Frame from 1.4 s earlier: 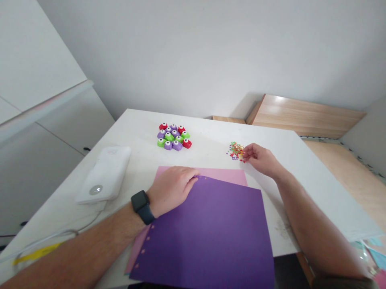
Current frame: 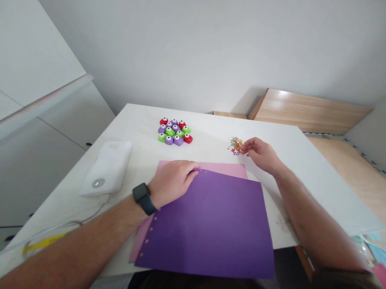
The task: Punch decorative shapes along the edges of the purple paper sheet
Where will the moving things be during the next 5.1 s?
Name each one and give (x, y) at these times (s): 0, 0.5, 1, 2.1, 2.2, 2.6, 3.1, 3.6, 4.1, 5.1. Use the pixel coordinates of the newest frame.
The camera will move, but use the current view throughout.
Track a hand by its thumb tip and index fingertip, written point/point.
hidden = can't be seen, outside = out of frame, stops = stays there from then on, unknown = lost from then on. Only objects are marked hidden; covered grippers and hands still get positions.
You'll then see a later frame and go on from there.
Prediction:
purple paper sheet: (206, 220) (208, 218) (208, 218) (208, 218) (210, 218) (210, 218) (210, 216) stops
red craft punch: (188, 139) (188, 139) (188, 139) (188, 139) (188, 139) (188, 139) (194, 134) (216, 154) (218, 159) (217, 159)
right hand: (250, 154)/(244, 149) (248, 154)/(242, 148) (244, 155)/(240, 149) (242, 146)/(240, 141) (237, 146)/(234, 141) (198, 140)/(196, 134) (193, 137)/(195, 133) (217, 160)/(214, 151) (217, 164)/(216, 158) (217, 164)/(213, 159)

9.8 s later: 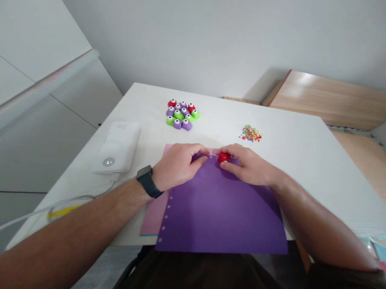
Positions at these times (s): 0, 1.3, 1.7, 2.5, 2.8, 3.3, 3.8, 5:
right hand: (223, 165)/(218, 158) (221, 165)/(215, 158) (223, 163)/(217, 158) (222, 162)/(217, 157) (221, 163)/(216, 157) (222, 159)/(218, 156) stops

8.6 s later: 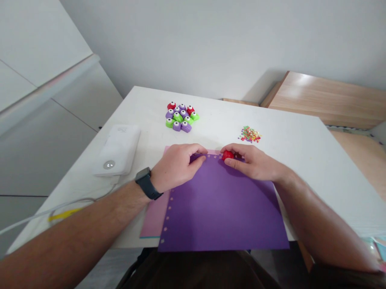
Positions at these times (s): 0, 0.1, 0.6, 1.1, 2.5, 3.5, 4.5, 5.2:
purple paper sheet: (221, 201) (221, 200) (221, 202) (223, 209) (223, 209) (223, 209) (223, 209) (219, 208)
red craft punch: (228, 156) (228, 156) (227, 156) (225, 160) (226, 163) stops
left hand: (205, 157)/(210, 155) (205, 157)/(210, 155) (206, 158)/(210, 155) (215, 156)/(212, 156) (217, 155)/(213, 158) (240, 137)/(239, 138) (210, 159)/(207, 164) (208, 159)/(206, 165)
right hand: (226, 162)/(221, 157) (226, 163)/(221, 158) (227, 164)/(221, 157) (226, 168)/(219, 159) (225, 173)/(223, 166) (223, 174)/(218, 167) (226, 169)/(222, 162) (227, 172)/(219, 164)

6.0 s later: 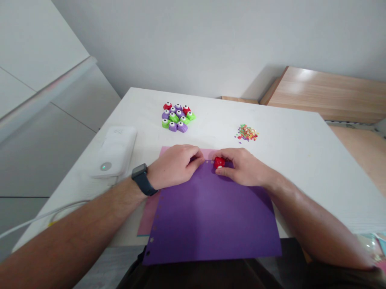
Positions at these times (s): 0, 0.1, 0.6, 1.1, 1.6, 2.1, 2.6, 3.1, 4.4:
purple paper sheet: (212, 208) (212, 207) (212, 205) (210, 204) (207, 206) (207, 204) (206, 203) (205, 201) (204, 200)
left hand: (203, 159)/(202, 163) (203, 158)/(201, 163) (204, 159)/(201, 163) (215, 175)/(207, 156) (221, 176)/(214, 161) (219, 175)/(214, 162) (219, 172)/(213, 161) (217, 174)/(213, 155) (205, 158)/(209, 157)
right hand: (219, 170)/(214, 166) (219, 170)/(215, 167) (218, 170)/(217, 167) (218, 169)/(214, 165) (219, 169)/(217, 167) (218, 169)/(216, 166) (216, 169)/(216, 167) (218, 167)/(213, 162) (222, 165)/(215, 158)

